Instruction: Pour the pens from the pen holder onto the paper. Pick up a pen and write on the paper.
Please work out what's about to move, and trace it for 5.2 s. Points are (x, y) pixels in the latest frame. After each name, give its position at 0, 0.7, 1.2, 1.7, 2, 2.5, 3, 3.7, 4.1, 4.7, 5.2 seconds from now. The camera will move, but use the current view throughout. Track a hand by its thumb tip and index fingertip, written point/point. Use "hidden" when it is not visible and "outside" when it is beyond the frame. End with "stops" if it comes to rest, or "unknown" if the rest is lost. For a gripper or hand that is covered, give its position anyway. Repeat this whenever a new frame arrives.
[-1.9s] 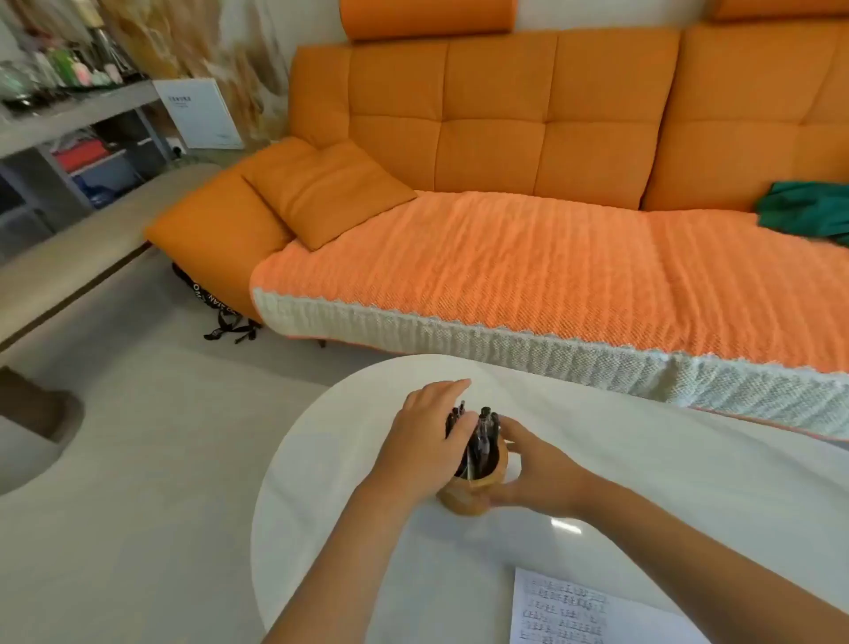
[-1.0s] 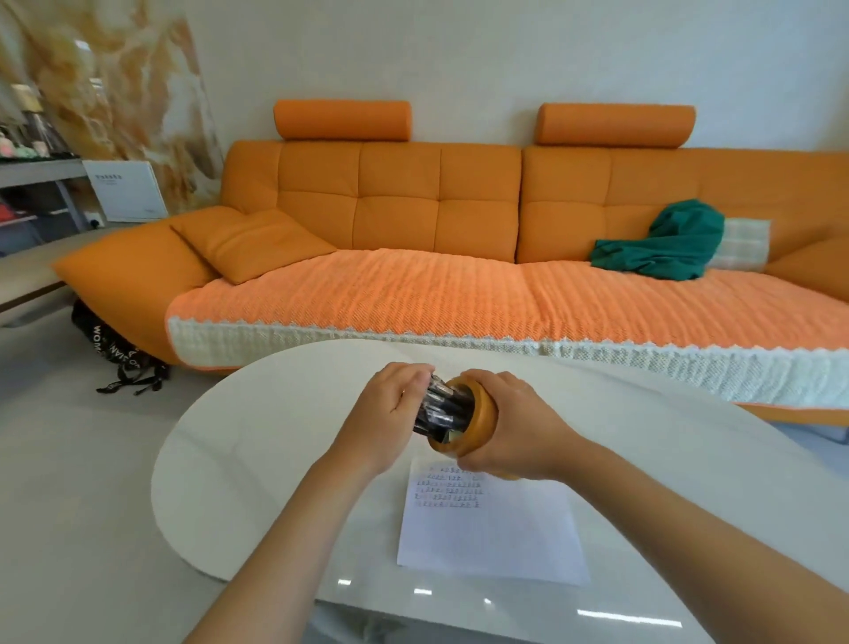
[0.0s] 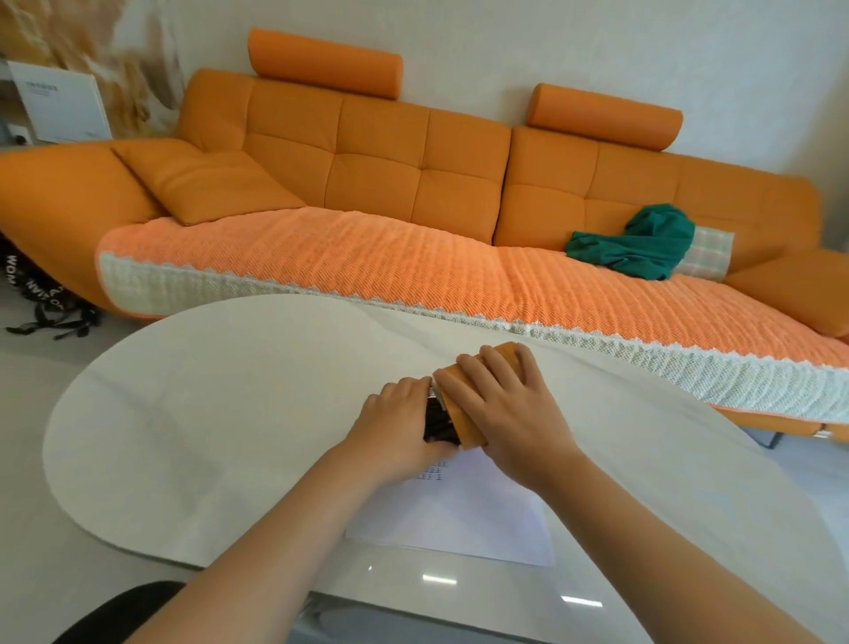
wooden pen holder: (475, 401) (533, 397) (561, 399) (569, 404) (565, 409) (569, 387) (470, 353) (343, 333) (336, 330) (333, 315) (326, 328)
bunch of pens: (439, 420) (475, 423) (468, 433) (431, 428) (452, 442) (461, 441) (440, 452) (440, 452) (440, 452) (440, 452) (432, 445)
left hand: (462, 442)/(439, 394) (470, 446)/(458, 391) (509, 440)/(510, 396) (534, 440)/(539, 408) (487, 429)/(495, 396) (497, 442)/(494, 386) (464, 351)/(463, 310) (327, 315)/(296, 287) (320, 316)/(295, 285) (348, 313)/(337, 287) (361, 418)/(380, 396)
right hand: (486, 422)/(450, 372) (556, 424)/(527, 373) (589, 440)/(562, 379) (569, 432)/(577, 367) (576, 442)/(576, 378) (577, 424)/(588, 350) (448, 372)/(484, 310) (327, 340)/(339, 297) (317, 331)/(338, 294) (389, 353)/(397, 325) (457, 482)/(447, 376)

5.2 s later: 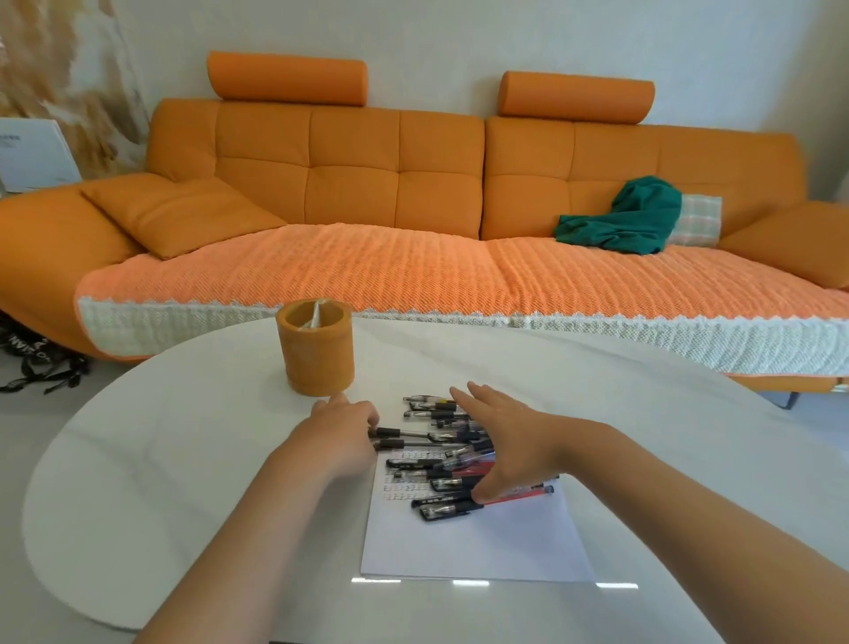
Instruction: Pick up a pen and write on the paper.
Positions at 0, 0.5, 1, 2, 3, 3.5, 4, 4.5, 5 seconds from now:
bunch of pens: (444, 457) (443, 441) (440, 416) (362, 423) (327, 434) (331, 429) (328, 429) (306, 441) (293, 443)
left hand: (365, 441)/(382, 414) (410, 428)/(416, 419) (441, 470)/(419, 385) (353, 425)/(345, 384) (332, 458)/(301, 394) (323, 469)/(312, 393) (325, 462)/(320, 390) (343, 457)/(335, 393) (330, 452)/(326, 392)
right hand: (475, 497)/(450, 384) (474, 481)/(452, 390) (473, 436)/(453, 401) (367, 431)/(351, 415) (370, 459)/(362, 437) (387, 414)/(372, 386) (373, 425)/(366, 401) (388, 406)/(366, 393) (380, 393)/(370, 389)

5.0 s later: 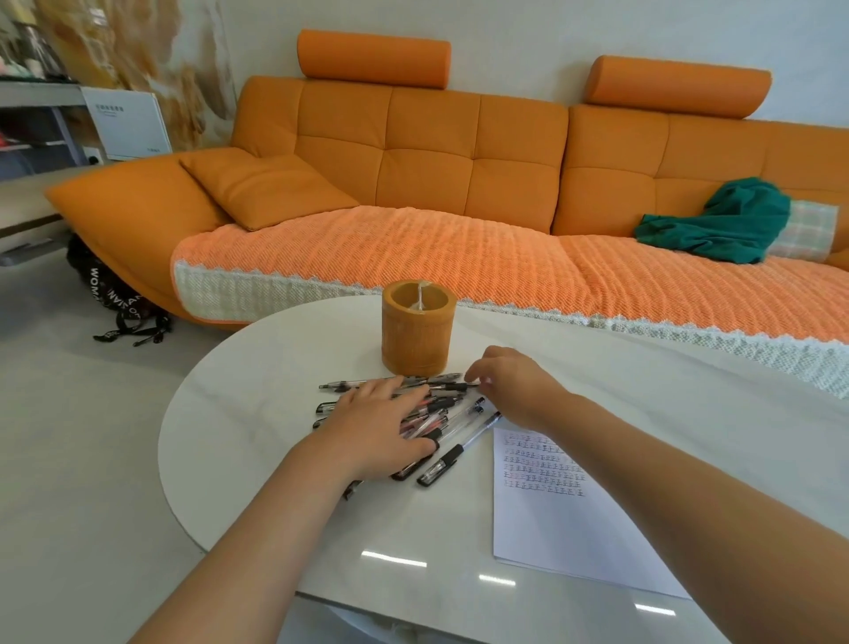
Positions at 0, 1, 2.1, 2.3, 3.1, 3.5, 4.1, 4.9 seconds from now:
bunch of pens: (405, 422) (380, 432) stops
black gel pen: (480, 385) (608, 437) (642, 443) (633, 445) (631, 426) (606, 455) (602, 463) (607, 466)
white sheet of paper with writing: (584, 505) (623, 505) (621, 495) stops
left hand: (437, 436)/(429, 375) (590, 516)/(571, 431) (570, 421)/(577, 424) (567, 421)/(579, 420) (540, 442)/(540, 408) (542, 445)/(540, 410) (540, 461)/(537, 411) (539, 463)/(536, 413)
right hand: (478, 383)/(466, 377) (595, 449)/(579, 421) (581, 425)/(582, 436) (582, 429)/(571, 413) (587, 431)/(565, 427) (555, 468)/(563, 469) (545, 474)/(563, 476) (545, 478)/(569, 482)

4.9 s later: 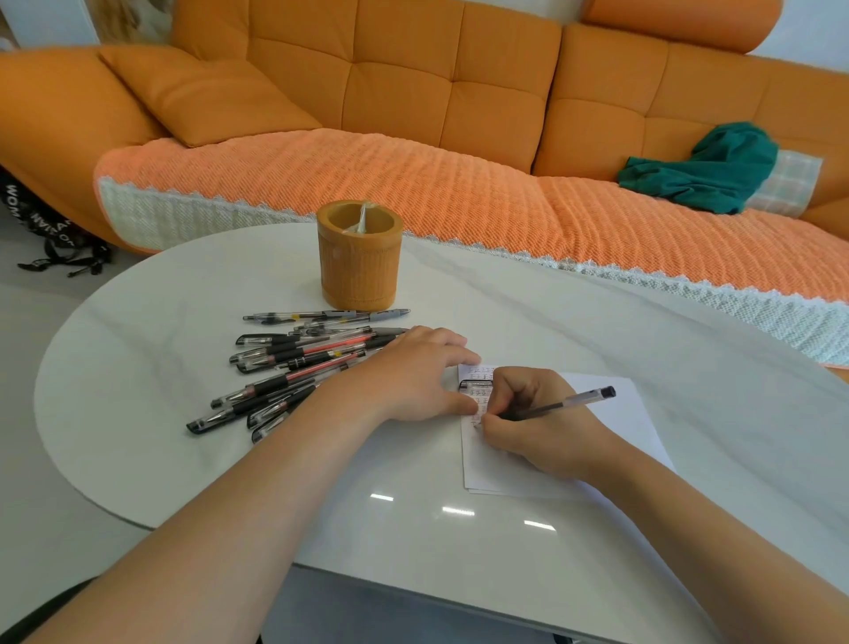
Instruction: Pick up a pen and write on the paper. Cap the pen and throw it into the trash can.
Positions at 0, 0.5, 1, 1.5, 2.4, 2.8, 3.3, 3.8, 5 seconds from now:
black gel pen: (549, 408) (548, 410) (547, 411) (565, 392) (543, 367) (540, 374) (534, 373) (538, 402) (473, 322)
left hand: (480, 404)/(484, 352) (481, 402)/(484, 352) (479, 403)/(484, 353) (481, 403)/(484, 351) (462, 341)/(473, 345) (472, 347)/(482, 358) (476, 352)/(486, 359) (509, 408)/(511, 419) (410, 381)/(401, 373)
right hand: (484, 419)/(507, 424) (481, 419)/(501, 424) (483, 421)/(503, 426) (499, 394)/(513, 397) (538, 364)/(518, 352) (537, 371)/(513, 362) (533, 373)/(510, 364) (482, 414)/(558, 411) (487, 318)/(476, 317)

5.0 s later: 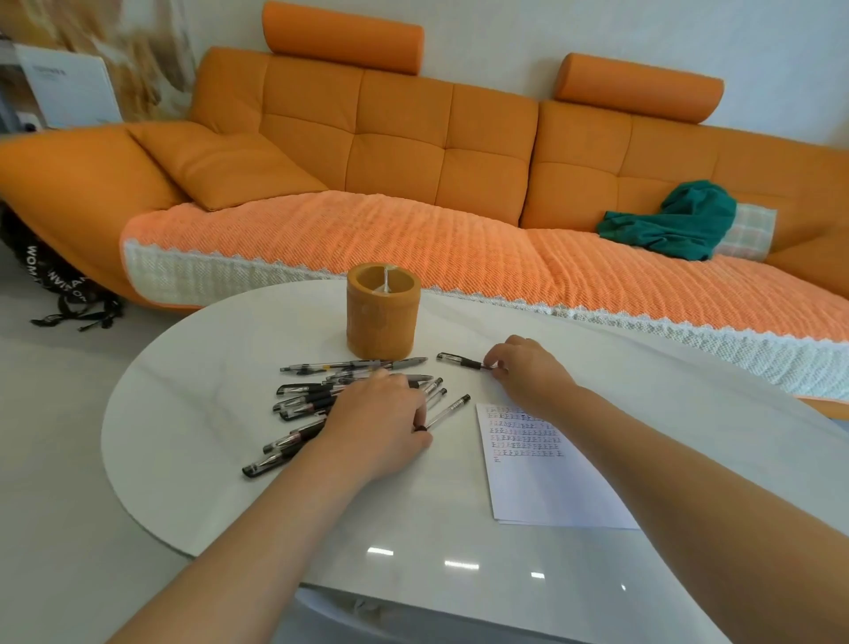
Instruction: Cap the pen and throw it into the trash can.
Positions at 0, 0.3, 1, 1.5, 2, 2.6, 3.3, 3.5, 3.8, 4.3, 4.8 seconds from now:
black gel pen: (435, 420) (445, 411) (520, 391) (567, 418) (566, 407) (550, 436) (565, 431) (564, 435) (563, 438) stops
left hand: (438, 423)/(428, 416) (438, 406)/(436, 406) (485, 390)/(485, 385) (525, 413)/(518, 406) (498, 407)/(492, 400) (493, 420)/(486, 408) (503, 434)/(494, 416) (507, 439)/(495, 416) stops
right hand: (498, 363)/(487, 362) (506, 365)/(485, 347) (556, 394)/(536, 387) (528, 407)/(525, 416) (565, 411)/(548, 385) (545, 424)/(516, 392) (518, 450)/(523, 451) (519, 451)/(528, 449) (514, 453)/(527, 454) stops

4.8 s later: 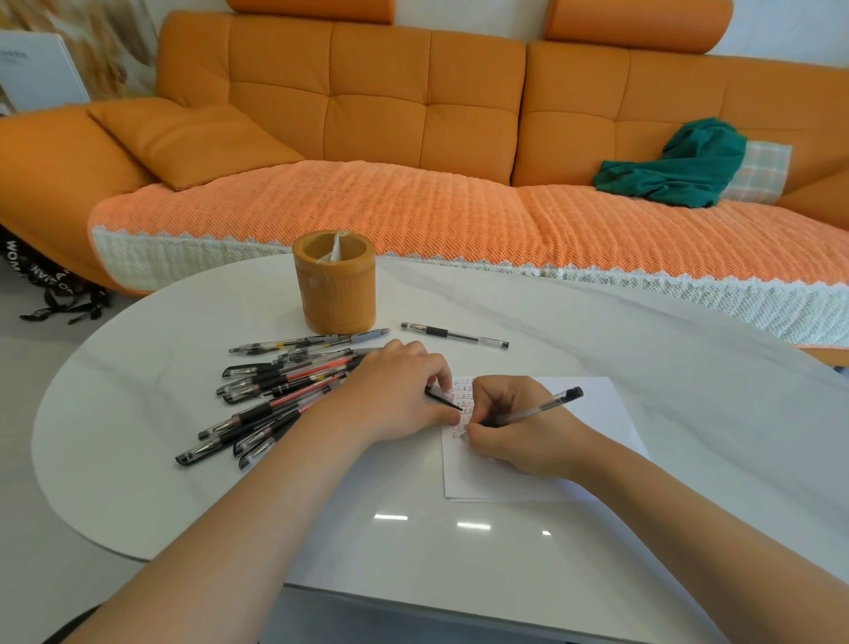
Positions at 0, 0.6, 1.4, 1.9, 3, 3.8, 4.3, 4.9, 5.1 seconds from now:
black gel pen: (525, 412) (536, 398) (537, 344) (510, 372) (519, 390) (829, 451) outside outside hidden
left hand: (467, 412)/(454, 387) (466, 412)/(454, 386) (447, 366)/(456, 356) (463, 376)/(470, 366) (493, 377)/(494, 397) (700, 431)/(721, 406) outside outside outside
right hand: (471, 429)/(484, 431) (480, 414)/(486, 412) (522, 347)/(509, 318) (499, 371)/(477, 362) (464, 402)/(520, 408) (756, 435)/(737, 423) outside outside outside

